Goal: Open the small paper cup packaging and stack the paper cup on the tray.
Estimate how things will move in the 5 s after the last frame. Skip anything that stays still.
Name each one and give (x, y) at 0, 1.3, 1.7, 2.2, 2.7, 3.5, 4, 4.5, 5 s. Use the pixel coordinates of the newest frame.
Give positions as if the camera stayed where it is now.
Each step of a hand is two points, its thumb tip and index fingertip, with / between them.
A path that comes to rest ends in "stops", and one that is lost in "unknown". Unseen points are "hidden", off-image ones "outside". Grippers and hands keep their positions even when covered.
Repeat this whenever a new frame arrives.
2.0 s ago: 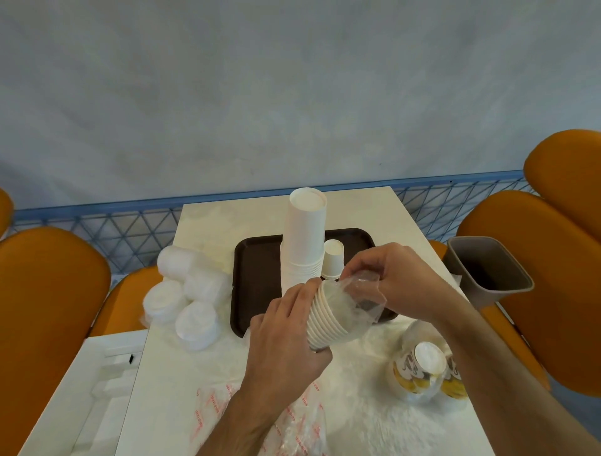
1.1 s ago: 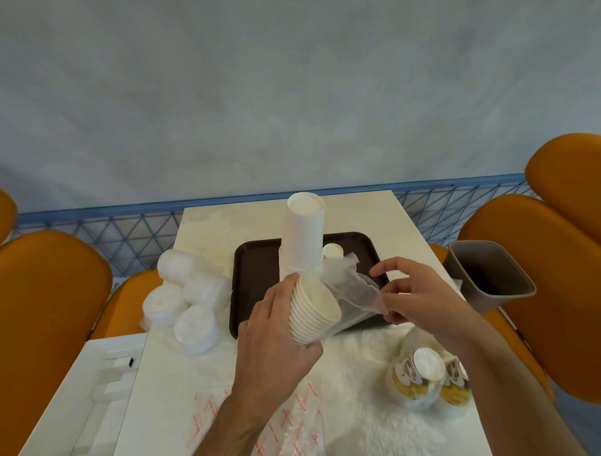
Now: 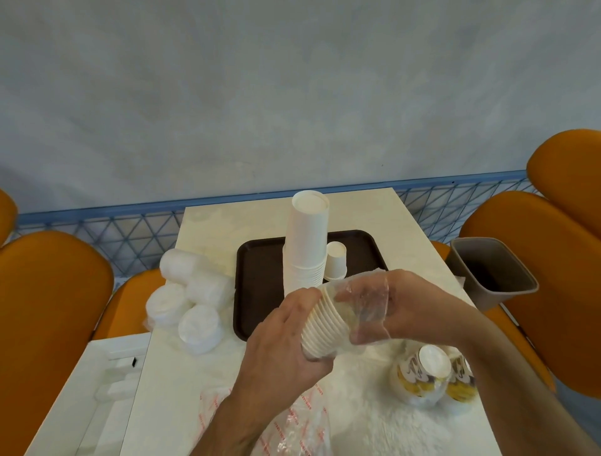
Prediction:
clear plastic cup sleeve: (357, 308) (337, 306) (347, 296) (345, 298) (360, 301) (366, 307) (367, 317) (363, 318) (360, 305)
stack of small white paper cups: (324, 324) (295, 323) (306, 319) (308, 321) (322, 321) (341, 331) (330, 336) (340, 332) (324, 323)
small white paper cup: (335, 260) (335, 260) (335, 260) (366, 291) (382, 293) hidden hidden hidden hidden
small white paper cup: hidden (371, 257) (345, 233) (370, 272) (399, 272) stops
small white paper cup: hidden hidden hidden hidden hidden hidden (377, 313) (374, 310) (398, 278)
left hand: (343, 358)/(323, 298) (324, 355)/(291, 295) (337, 352)/(300, 296) (335, 355)/(294, 301) (343, 352)/(312, 301) (361, 361)/(342, 306) (347, 361)/(325, 296) (357, 360)/(341, 298) (350, 353)/(318, 292)
right hand: (349, 334)/(335, 298) (366, 246)/(392, 226) (335, 241)/(338, 214) (372, 288)/(362, 264) (391, 254)/(379, 255) (346, 329)/(350, 319) (385, 331)/(371, 291) (368, 351)/(357, 295) (389, 303)/(394, 258)

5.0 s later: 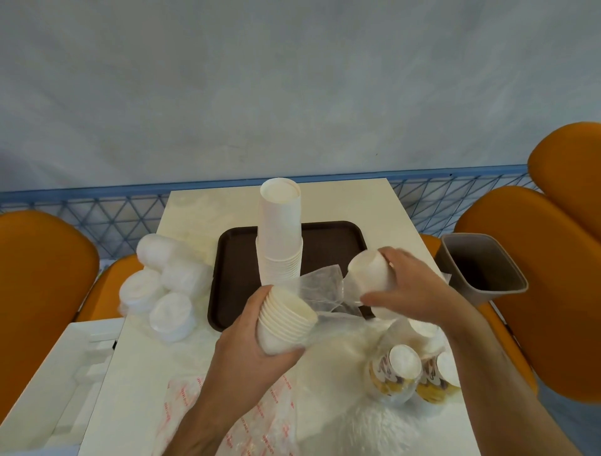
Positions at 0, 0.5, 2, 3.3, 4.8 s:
clear plastic cup sleeve: (324, 303) (317, 302) (326, 305) (298, 313) (312, 308)
stack of small white paper cups: (285, 321) (276, 329) (294, 332) (266, 317) (266, 322)
small white paper cup: (370, 275) (360, 270) (356, 272) (356, 272) hidden
small white paper cup: hidden hidden hidden (313, 304) (339, 267)
left hand: (309, 353)/(280, 288) (302, 360)/(267, 296) (315, 365)/(290, 305) (289, 339)/(258, 286) (292, 351)/(253, 299)
right hand: (360, 300)/(370, 254) (360, 278)/(359, 247) (314, 321)/(308, 309) (315, 327)/(312, 287) (338, 302)/(319, 304)

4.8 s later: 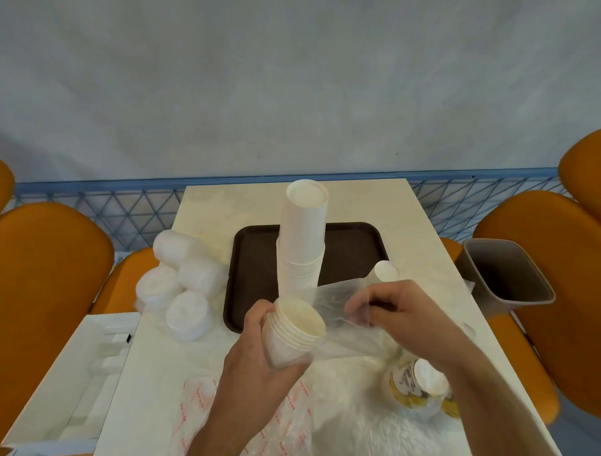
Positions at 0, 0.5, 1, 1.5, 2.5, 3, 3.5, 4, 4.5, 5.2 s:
clear plastic cup sleeve: (340, 320) (344, 336) (340, 320) (331, 331) (327, 307) (317, 308) (325, 308) (341, 319) (340, 343) (323, 336)
stack of small white paper cups: (292, 332) (307, 347) (300, 351) (301, 343) (281, 340) (273, 345) (279, 342) (292, 343) (292, 354) (278, 353)
small white paper cup: hidden hidden (335, 322) (359, 332) (405, 252) (381, 276) (380, 283) (386, 286) stops
left hand: (317, 363)/(279, 308) (334, 378)/(303, 322) (324, 380)/(289, 319) (327, 369)/(289, 303) (311, 361)/(276, 310) (304, 363)/(264, 312) (311, 363)/(272, 310) (324, 375)/(279, 314) (334, 390)/(292, 320) (314, 381)/(271, 318)
right hand: (366, 313)/(347, 315) (310, 356)/(312, 343) (340, 337)/(346, 297) (345, 362)/(337, 309) (386, 256)/(410, 220) (380, 283)/(374, 253) (390, 294)/(383, 250) (345, 315)/(337, 321) (296, 362)/(303, 349) (341, 364)/(332, 310)

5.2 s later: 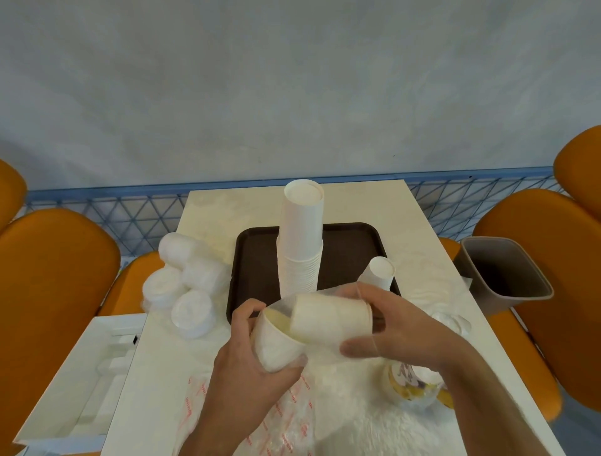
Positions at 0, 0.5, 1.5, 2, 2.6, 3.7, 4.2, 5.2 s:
clear plastic cup sleeve: (319, 324) (314, 325) (326, 319) (328, 318) (344, 322) (312, 341) (313, 340) (322, 333)
stack of small white paper cups: (277, 340) (286, 341) (283, 345) (285, 343) (297, 337) (333, 358) (379, 330) (389, 247)
small white paper cup: (331, 319) (335, 324) (379, 272) (375, 278) (381, 278) stops
left hand: (312, 368)/(270, 307) (320, 365)/(277, 307) (316, 368)/(271, 311) (318, 368)/(282, 317) (334, 366)/(302, 307) (296, 350)/(297, 359) (259, 350)/(267, 347) (267, 343)/(272, 346)
right hand: (337, 350)/(328, 301) (320, 363)/(321, 307) (394, 277)/(373, 263) (392, 277)/(370, 266) (316, 336)/(308, 319) (336, 393)/(319, 340) (377, 376)/(360, 316) (372, 258)/(392, 222)

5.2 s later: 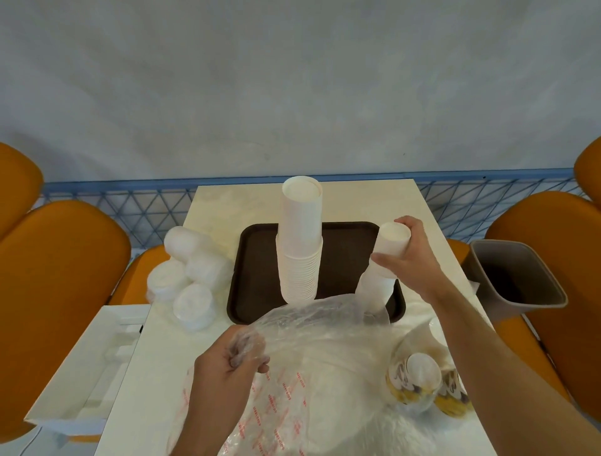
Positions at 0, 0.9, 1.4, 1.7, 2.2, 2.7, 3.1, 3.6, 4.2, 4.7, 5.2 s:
clear plastic cup sleeve: (315, 331) (329, 295) (339, 261) (336, 250) (259, 295) (251, 315) (223, 314) (214, 313) (214, 312) (217, 300) (229, 308)
stack of small white paper cups: (390, 247) (375, 270) stops
left hand: (259, 339)/(263, 342) (276, 321)/(281, 320) (313, 304)/(326, 307) (317, 311)/(290, 292) (218, 300)/(181, 282) (205, 338)/(179, 306) (164, 306)/(161, 294) (167, 319)/(152, 282) (146, 301)/(115, 286) (153, 314)/(131, 295) (159, 304)/(158, 302)
right hand: (372, 258)/(394, 222) (390, 259)/(389, 233) (309, 303)/(309, 310) (324, 288)/(311, 291) (301, 293)/(306, 261) (308, 260)/(320, 249) (280, 316)/(299, 276) (279, 300)/(267, 288) (274, 302)/(267, 284) (284, 325)/(286, 243) (289, 296)/(273, 274)

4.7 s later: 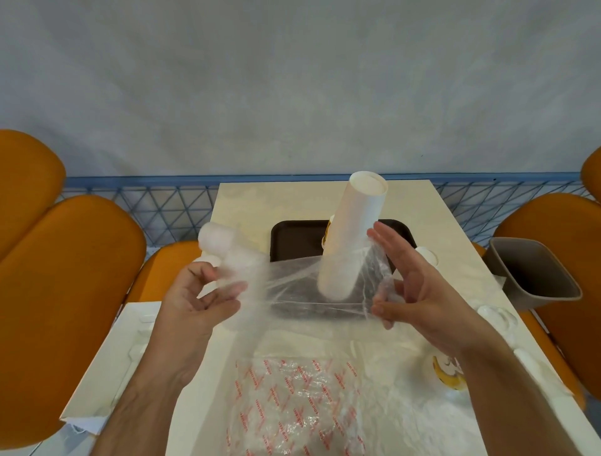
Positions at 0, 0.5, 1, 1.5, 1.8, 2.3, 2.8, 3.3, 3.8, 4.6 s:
clear plastic cup sleeve: (305, 287) (317, 295) (344, 283) (348, 294) (343, 293) (340, 294) (344, 289) (334, 290) (336, 288) (306, 312)
left hand: (237, 302)/(223, 282) (253, 290)/(241, 290) (277, 279)/(288, 286) (276, 263)/(285, 263) (289, 273)/(288, 259) (281, 286)/(281, 262) (261, 264)/(272, 261) (265, 275)/(269, 258) (273, 297)/(283, 293) (252, 345)/(250, 283)
right hand: (370, 310)/(371, 232) (371, 283)/(360, 262) (394, 284)/(383, 239) (422, 310)/(404, 263) (396, 290)/(385, 265) (403, 256)/(390, 259) (423, 244)/(411, 250) (388, 289)/(385, 260) (402, 331)/(396, 240) (373, 366)/(366, 283)

